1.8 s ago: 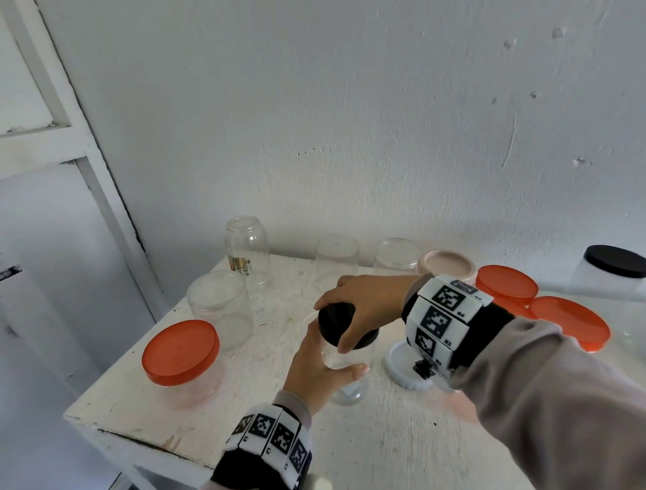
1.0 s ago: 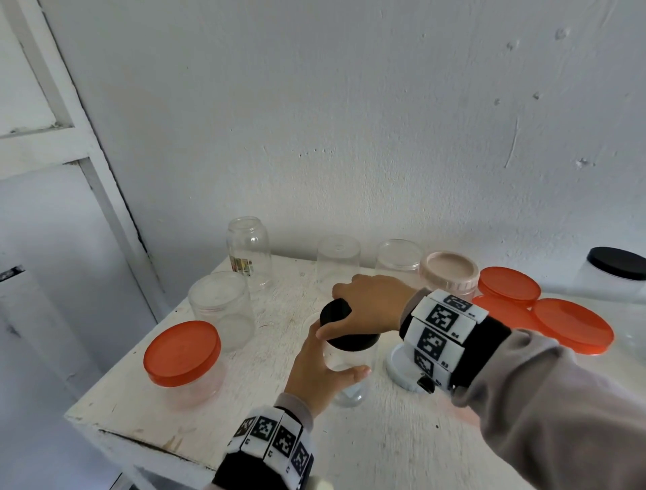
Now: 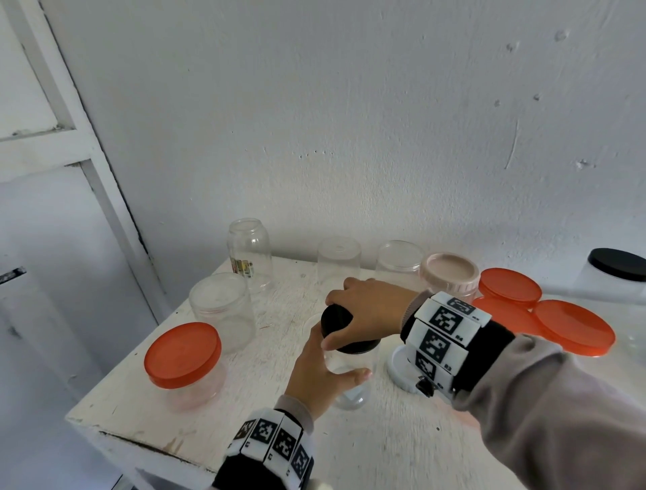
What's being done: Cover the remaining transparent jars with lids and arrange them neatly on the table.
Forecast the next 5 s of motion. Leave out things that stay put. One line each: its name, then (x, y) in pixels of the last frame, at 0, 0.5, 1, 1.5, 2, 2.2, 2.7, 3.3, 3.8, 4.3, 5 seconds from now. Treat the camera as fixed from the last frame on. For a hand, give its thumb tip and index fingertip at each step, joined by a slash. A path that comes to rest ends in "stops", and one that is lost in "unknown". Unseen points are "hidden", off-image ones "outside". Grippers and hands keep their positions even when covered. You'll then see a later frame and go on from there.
black lid: (348, 329) (345, 327) (345, 321) (352, 310) (376, 307) (382, 311) (496, 354) outside outside outside outside
tall clear jar for black lid: (350, 374) (350, 373) (345, 366) (351, 335) (387, 326) (397, 332) (472, 369) outside outside outside outside
clear jar with label: (249, 255) (249, 255) (249, 255) (249, 255) (258, 254) (262, 253) (274, 250) (297, 267) (314, 307) (322, 330) (325, 342)
left hand: (371, 372)/(344, 320) (370, 369)/(341, 320) (373, 370)/(345, 318) (301, 268)/(295, 248) (268, 248)/(250, 225) (264, 243)/(252, 227) (286, 242)/(256, 207) (292, 256)/(250, 239) (292, 310)/(289, 323) (303, 330)/(309, 341) (304, 329)/(314, 341)
right hand: (320, 345)/(325, 306) (330, 349)/(323, 304) (327, 342)/(330, 296) (328, 351)/(332, 299) (339, 365)/(351, 304) (344, 370)/(355, 310) (448, 417)/(470, 331) outside outside (644, 349)/outside (384, 379)/(395, 348)

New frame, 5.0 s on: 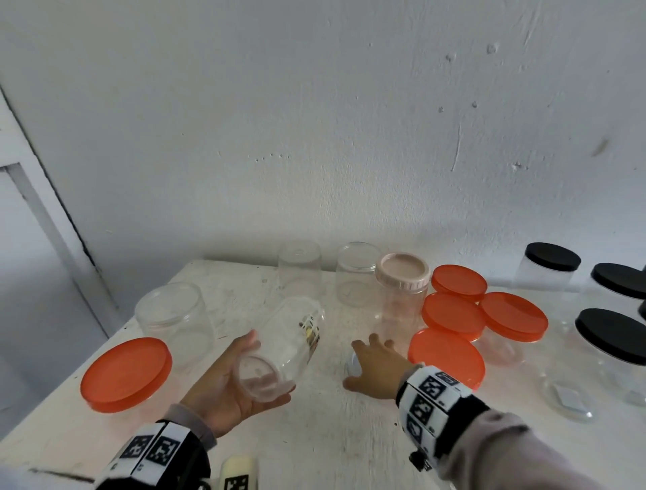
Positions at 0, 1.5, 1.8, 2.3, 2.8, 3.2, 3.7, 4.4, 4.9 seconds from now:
clear jar with label: (283, 348) (315, 342) (320, 348) (321, 364) (319, 367) stops
pale blue lid: (357, 365) (364, 298) (364, 294) (319, 318) (315, 324) stops
left hand: (258, 337)/(271, 348) (325, 399)/(296, 332) (327, 402)/(301, 334) (339, 372)/(318, 315) (341, 374)/(315, 317) (341, 374)/(312, 315) (340, 374)/(314, 320) stops
right hand: (343, 380)/(354, 348) (357, 324)/(357, 273) (357, 321)/(355, 266) (314, 344)/(294, 281) (313, 349)/(285, 291) (289, 353)/(304, 306) (292, 347)/(296, 302) (300, 356)/(289, 297) (303, 356)/(283, 296)

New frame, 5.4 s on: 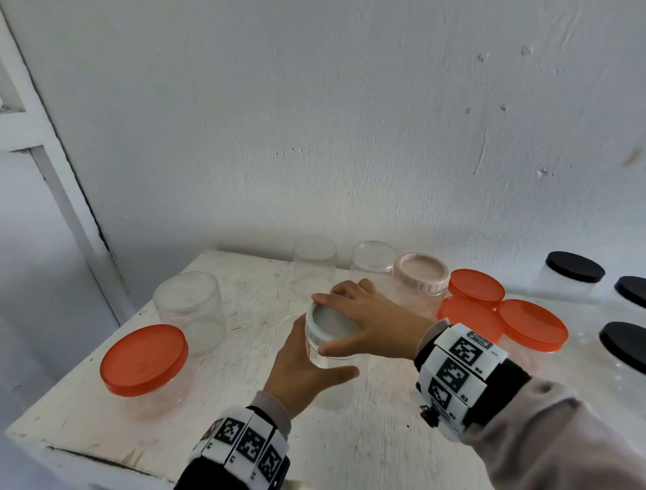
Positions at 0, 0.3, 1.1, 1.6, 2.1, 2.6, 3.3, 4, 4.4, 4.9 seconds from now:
clear jar with label: (334, 367) (329, 360) (264, 284) (260, 272) (264, 267) (259, 280) stops
pale blue lid: (333, 324) (330, 322) (262, 252) (257, 242) stops
wide clear plastic jar: (314, 263) (314, 263) (314, 263) (311, 261) (317, 255) (343, 259) (351, 296) (351, 332) (344, 358) (347, 371)
transparent lid: (296, 329) (296, 329) (296, 329) (296, 329) (296, 329) (306, 329) (289, 330) (279, 307) (312, 314) (346, 334)
left hand: (359, 369)/(329, 317) (359, 367)/(327, 314) (290, 286)/(252, 247) (278, 266)/(236, 245) (281, 271)/(232, 230) (323, 330)/(302, 296) (314, 339)/(284, 306) (289, 302)/(262, 296) (326, 328)/(291, 296) (358, 362)/(323, 300)
right hand: (314, 346)/(308, 291) (310, 343)/(307, 289) (304, 259)/(321, 237) (302, 262)/(324, 232) (302, 273)/(334, 239) (326, 285)/(372, 230) (358, 306)/(383, 293) (350, 366)/(361, 333) (342, 403)/(363, 337) (342, 393)/(356, 326)

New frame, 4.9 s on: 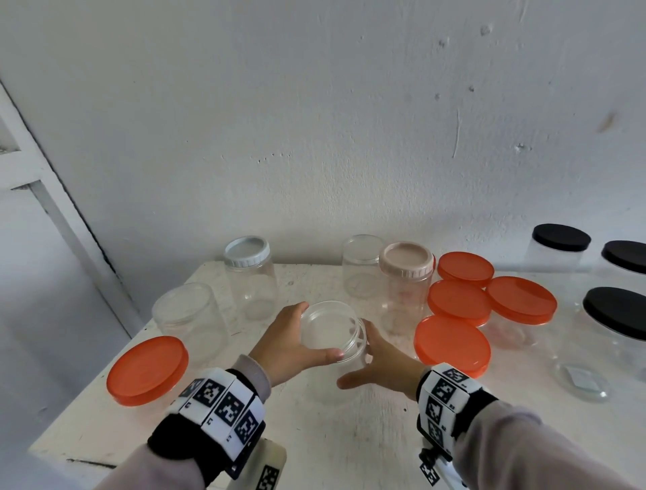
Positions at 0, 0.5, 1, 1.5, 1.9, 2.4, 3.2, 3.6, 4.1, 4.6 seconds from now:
left hand: (345, 352)/(310, 297) (351, 358)/(318, 296) (339, 383)/(316, 318) (344, 382)/(324, 327) (342, 381)/(320, 325) stops
right hand: (335, 383)/(347, 318) (335, 382)/(348, 320) (329, 365)/(325, 289) (329, 369)/(299, 313) (312, 369)/(307, 315) (313, 364)/(307, 314) (320, 369)/(304, 306) (309, 365)/(303, 315) (302, 360)/(309, 309) (300, 356)/(311, 308)

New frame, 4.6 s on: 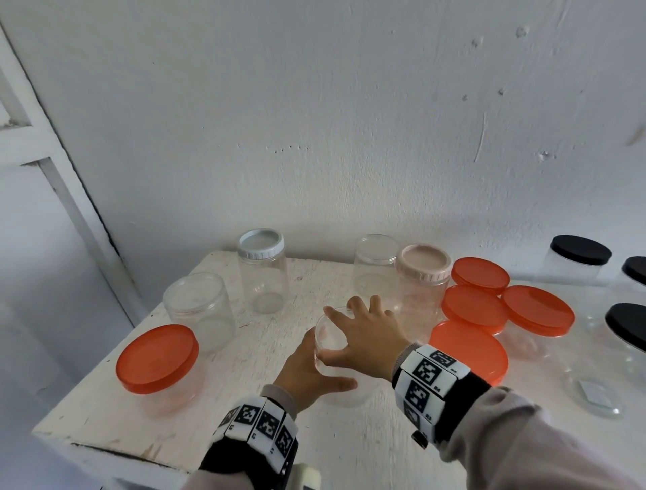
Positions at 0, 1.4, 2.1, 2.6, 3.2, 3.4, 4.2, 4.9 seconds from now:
clear jar with label: (264, 279) (267, 277) (253, 238) (257, 233) (253, 231) stops
pale blue lid: (260, 242) (266, 240) (252, 210) (255, 205) (251, 201) stops
wide clear plastic jar: (346, 372) (365, 374) (365, 374) (365, 374) (365, 374) (365, 374) (365, 374) (356, 340)
transparent lid: (343, 336) (367, 350) (367, 350) (367, 350) (367, 350) (367, 350) (367, 350) (354, 313)
clear jar with pink lid: (421, 288) (397, 278) (293, 228) (286, 225) stops
clear jar with clear lid: (200, 311) (200, 311) (200, 311) (200, 311) (200, 311) (200, 311) (204, 311) (269, 289)
left hand: (358, 380)/(332, 321) (279, 255)/(255, 228) (259, 225)/(238, 194) (261, 219)/(245, 201) (259, 206)/(243, 188) (257, 203)/(245, 182) (220, 311)/(200, 266) (283, 290)/(254, 252)
right hand: (314, 354)/(326, 306) (387, 272)/(402, 245) (287, 219)/(304, 214) (274, 216)/(288, 210) (281, 211)/(290, 197) (281, 211)/(284, 193) (306, 346)/(311, 298) (335, 341)/(334, 283)

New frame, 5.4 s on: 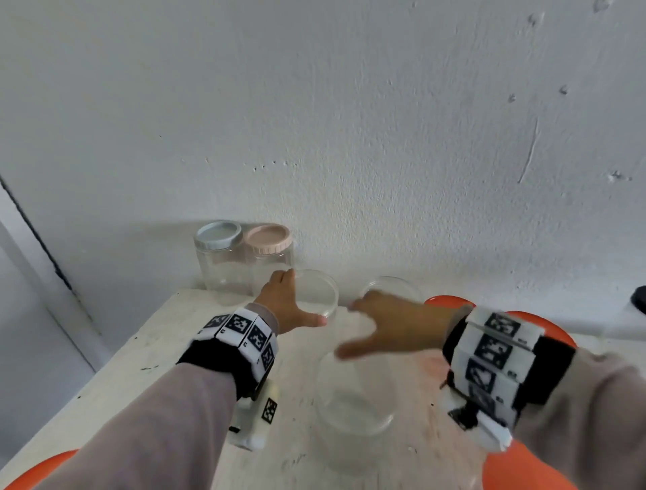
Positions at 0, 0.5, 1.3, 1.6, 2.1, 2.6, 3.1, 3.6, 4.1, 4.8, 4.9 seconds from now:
transparent lid: (355, 390) (355, 390) (355, 390) (355, 390) (355, 390) (355, 390) (355, 390) hidden hidden (364, 378) (364, 379)
clear jar with clear lid: (311, 315) (327, 297) (325, 283) stops
clear jar with clear lid: (391, 293) (379, 301) (372, 287) stops
short jar with orange lid: (42, 473) (42, 473) (42, 473) (42, 473) (42, 473) outside (325, 433) (491, 312) (492, 292) (490, 305) (490, 305)
left hand: (327, 320)/(295, 271) (341, 296)/(302, 261) (335, 278)/(308, 256) (322, 287)/(304, 258) (178, 428)/(183, 374) outside/(93, 436) (367, 463)/(328, 332) (516, 329)/(465, 254) (517, 299)/(464, 252) (400, 415)/(363, 327) (394, 435)/(354, 335)
right hand: (333, 356)/(345, 302) (363, 305)/(386, 271) (351, 281)/(383, 264) (363, 276)/(382, 249) (454, 422)/(438, 355) outside/(485, 421) outside/(517, 429) outside/(538, 431) outside/(533, 427) outside/(531, 428) outside/(521, 426)

